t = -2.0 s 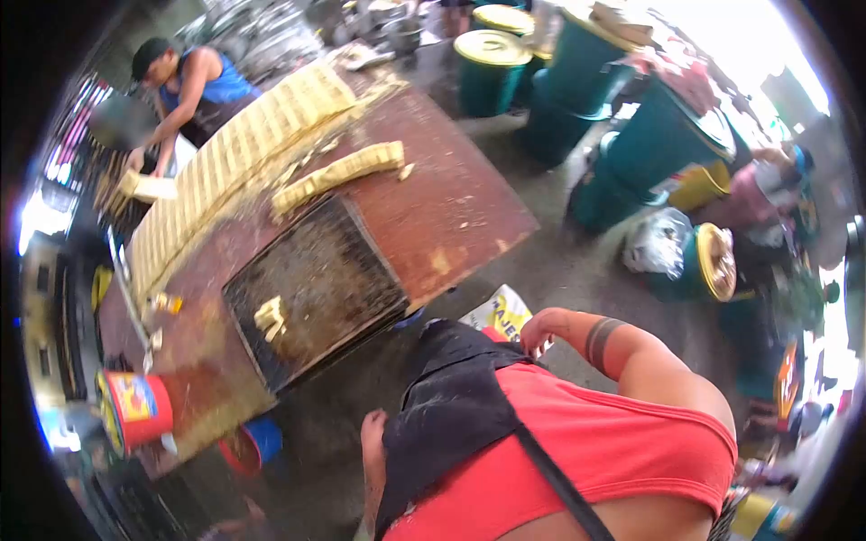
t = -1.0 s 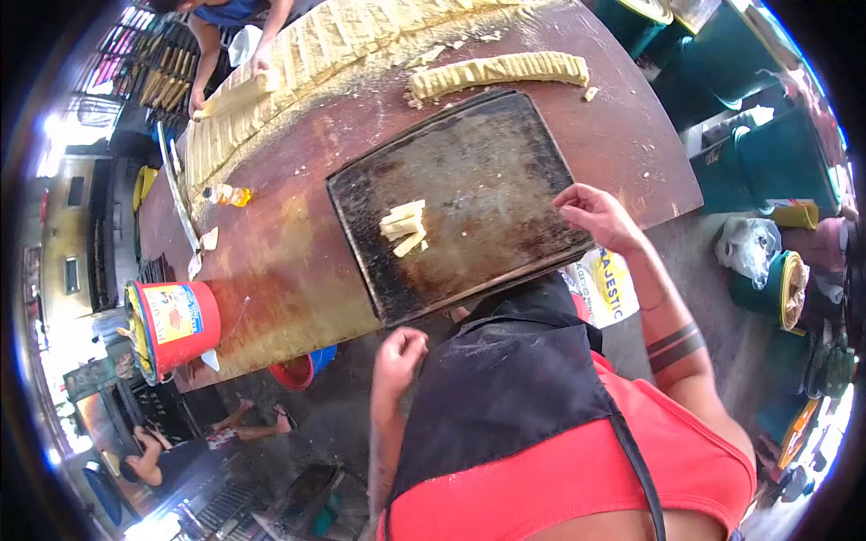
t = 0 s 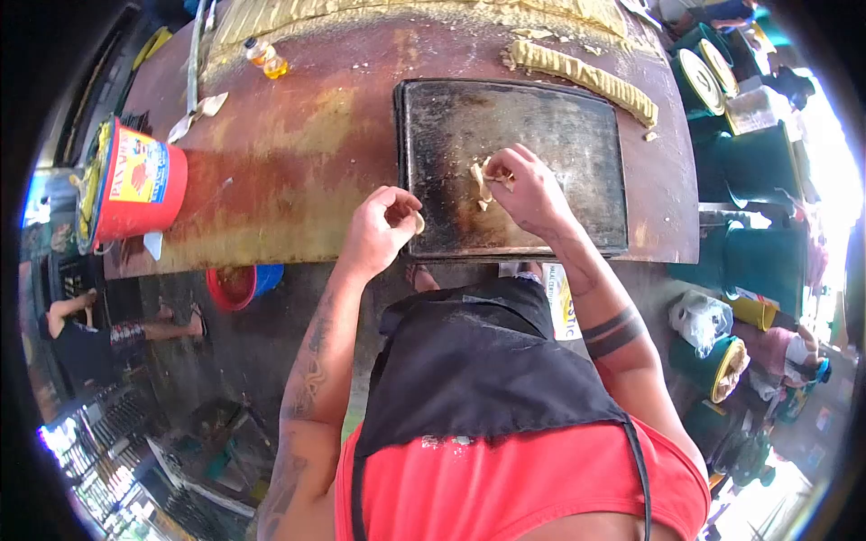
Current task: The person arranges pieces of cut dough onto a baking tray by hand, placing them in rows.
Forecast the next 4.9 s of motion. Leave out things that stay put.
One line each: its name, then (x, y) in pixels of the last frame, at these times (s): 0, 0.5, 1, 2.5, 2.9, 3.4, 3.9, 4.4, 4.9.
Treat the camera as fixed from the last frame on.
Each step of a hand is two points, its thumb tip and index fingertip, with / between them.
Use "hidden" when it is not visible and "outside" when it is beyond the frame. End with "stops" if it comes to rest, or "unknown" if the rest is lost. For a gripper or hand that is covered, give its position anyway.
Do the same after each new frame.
bent dough scrap: hidden hidden hidden (409, 182) (314, 117) stops
cut dough stick: (479, 180) (429, 221) (430, 225) (430, 225) (430, 225) (425, 224) hidden hidden hidden
cut dough stick: hidden (445, 226) (466, 223) (486, 219) (496, 215) (444, 221) (444, 230) hidden hidden
left hand: (416, 218)/(416, 209) (415, 210)/(411, 197) (423, 218)/(416, 207) (396, 185)/(410, 175) (402, 197)/(393, 163) (420, 247)/(423, 205) (443, 245)/(445, 210) (453, 236)/(456, 208) (465, 241)/(466, 210)
right hand: (492, 184)/(493, 174) (442, 210)/(441, 196) (477, 212)/(474, 200) (467, 180)/(470, 162) (499, 212)/(510, 202) (466, 200)/(469, 187) (463, 226)/(467, 206) (495, 207)/(492, 200) (484, 178)/(485, 156)

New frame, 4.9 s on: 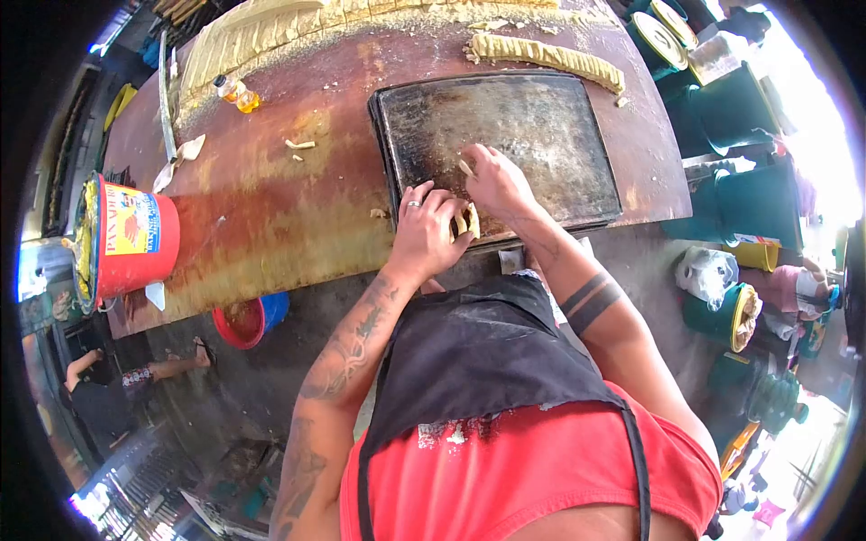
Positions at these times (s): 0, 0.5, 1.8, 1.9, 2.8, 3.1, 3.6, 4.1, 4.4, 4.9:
bunch of cut dough sticks: (614, 80) (614, 80) (606, 89) (611, 86) (611, 96) (534, 124) (491, 146) (468, 165) (465, 164) (504, 162)
cut dough stick: hidden hidden hidden hidden hidden hidden hidden (513, 189) (507, 211) (519, 209)
left hand: (468, 235)/(463, 206) (485, 233)/(479, 209) (465, 181)/(454, 164) (473, 179)/(462, 162) (546, 147)/(539, 124) (536, 149)/(527, 129) (490, 147)/(504, 139) (467, 163)/(472, 153) (464, 163)/(466, 151) (496, 175)/(496, 165)
right hand: (474, 172)/(471, 152) (491, 163)/(487, 144) (609, 88)/(601, 73) (613, 89)/(601, 72) (616, 102)/(610, 85) (536, 133)/(526, 106) (508, 147)/(504, 126) (517, 184)/(510, 170) (517, 206)/(513, 195) (523, 170)/(517, 148)

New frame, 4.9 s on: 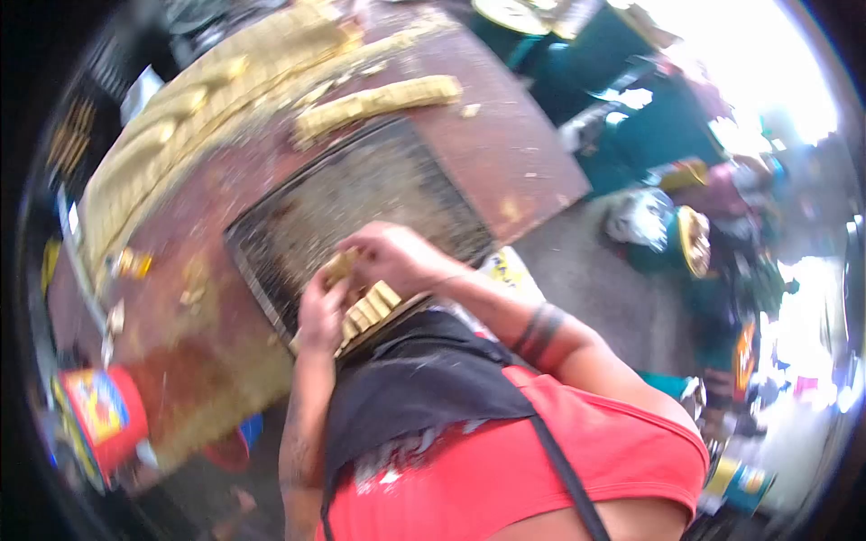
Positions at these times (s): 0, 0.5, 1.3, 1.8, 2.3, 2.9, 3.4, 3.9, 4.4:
bunch of cut dough sticks: (340, 268) (330, 278) (336, 278) (364, 266) (372, 260) (375, 262) (371, 265) (387, 262) (425, 238)
cut dough stick: hidden hidden (402, 265) (419, 272) stops
cut dough stick: hidden hidden hidden hidden hidden hidden hidden (436, 220) (445, 250)
left hand: (345, 276)/(345, 261) (327, 274)/(325, 260) (335, 273)/(333, 260) (371, 265)/(366, 254) (383, 268)/(374, 235) (384, 263)/(380, 232) (371, 259)/(366, 237) (390, 255)/(386, 236) (430, 244)/(419, 220)
right hand: (359, 268)/(347, 246) (385, 265)/(378, 247) (401, 261)/(394, 248) (387, 245)/(382, 225) (380, 251)/(373, 236) (390, 257)/(384, 240) (447, 268)/(443, 260) (436, 225)/(438, 217) (436, 228)/(436, 223)

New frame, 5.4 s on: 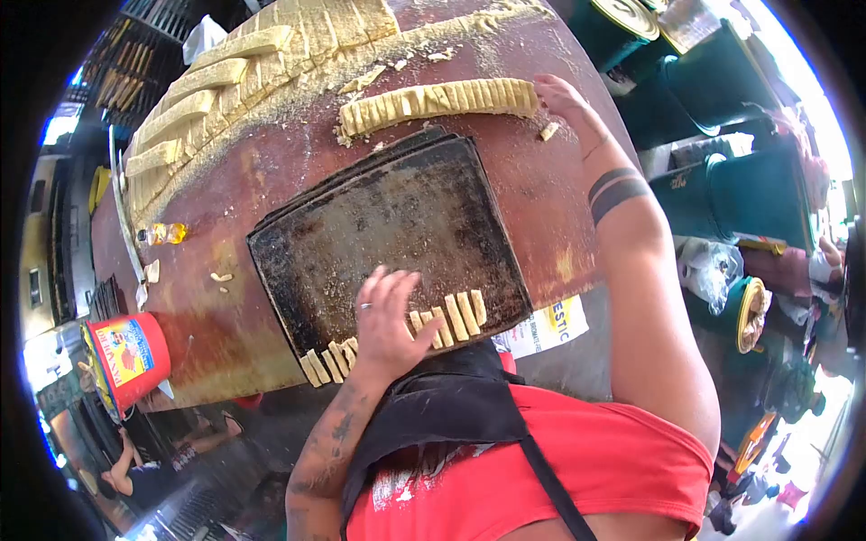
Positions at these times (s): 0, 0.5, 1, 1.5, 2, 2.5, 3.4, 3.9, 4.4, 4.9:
bunch of cut dough sticks: (530, 99) (529, 100) (547, 103) (471, 228) (371, 292) (309, 320) (256, 365) (285, 356) hidden hidden
left hand: (437, 320)/(411, 275) (371, 313)/(337, 281) (419, 265)/(404, 223) (467, 223)/(473, 208) (378, 283)/(385, 268) (312, 315)/(320, 296) (275, 356)/(272, 344) (317, 374)/(308, 365) (294, 380)/(286, 370) (314, 381)/(299, 367)
right hand: (531, 93)/(529, 81) (530, 103)/(522, 93) (545, 111)/(551, 93) (481, 213)/(477, 187) (490, 304)/(491, 291) (514, 302)/(515, 290) (276, 331)/(276, 314) (291, 331)/(290, 317) (523, 83)/(527, 67) (519, 99)/(506, 87)

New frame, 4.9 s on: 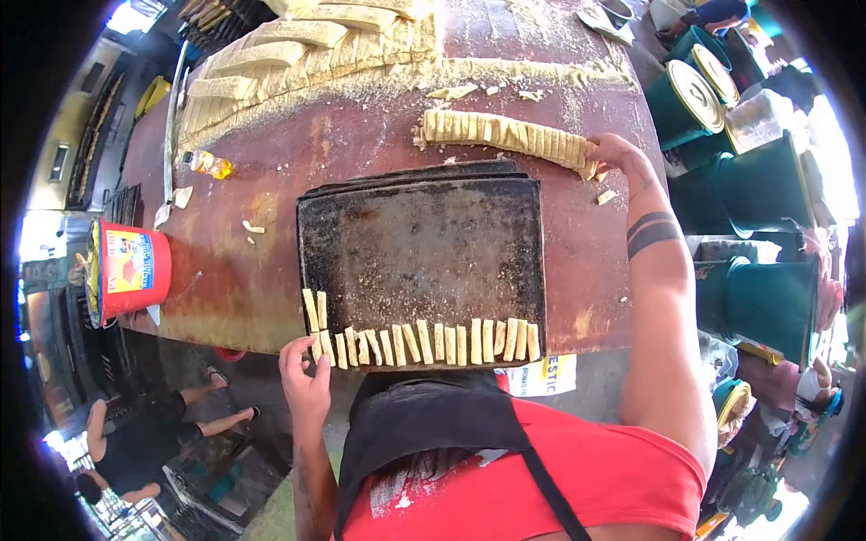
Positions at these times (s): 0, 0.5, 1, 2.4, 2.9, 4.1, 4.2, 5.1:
bunch of cut dough sticks: (586, 158) (589, 159) (380, 256) (270, 316) (283, 320) (324, 312) (326, 311) (355, 310)
left hand: (322, 359)/(312, 341) (383, 303)/(379, 277) (407, 270)/(409, 236) (285, 309)/(290, 299) (294, 314)/(301, 302) (340, 311)/(344, 300) (345, 308)/(350, 297) (369, 306)/(374, 296)
right hand: (588, 158)/(578, 142) (590, 162)/(593, 146) (383, 266)/(385, 234) (328, 299)/(329, 286) (339, 300)/(344, 289) (359, 298)/(367, 278) (356, 293)/(363, 275) (385, 291)/(393, 273)

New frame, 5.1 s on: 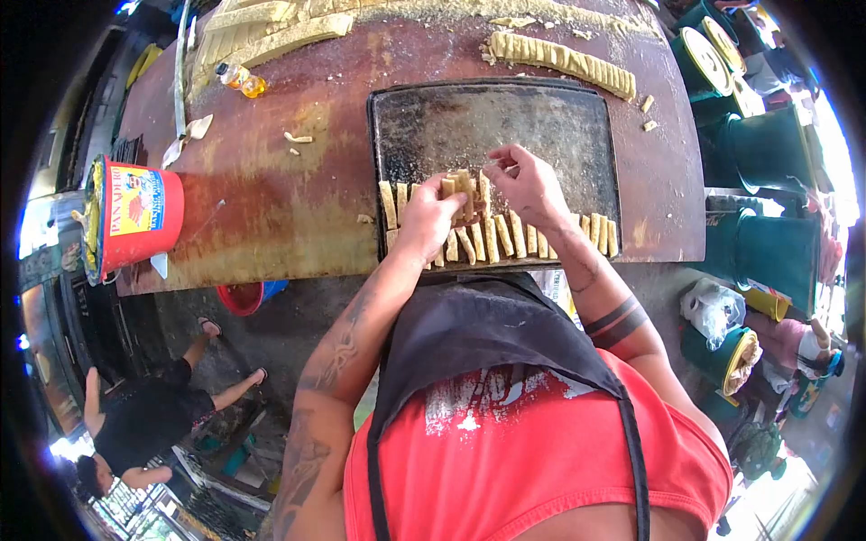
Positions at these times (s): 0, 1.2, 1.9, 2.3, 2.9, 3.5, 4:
bunch of cut dough sticks: (459, 191) (511, 188) hidden hidden hidden hidden hidden
bunch of cut dough sticks: (625, 84) (625, 84) (625, 84) (628, 90) (575, 144) (489, 173) (509, 179)
left hand: (466, 192)/(469, 183) (509, 196)/(506, 164) (529, 215)/(526, 171) (509, 198)/(503, 155) (566, 162)/(564, 142) (494, 181)/(496, 169) (508, 178)/(511, 168)
right hand: (486, 175)/(489, 160) (524, 187)/(524, 169) (626, 87)/(615, 81) (626, 90)/(625, 80) (575, 160)/(566, 129) (542, 186)/(541, 173) (569, 185)/(570, 177)

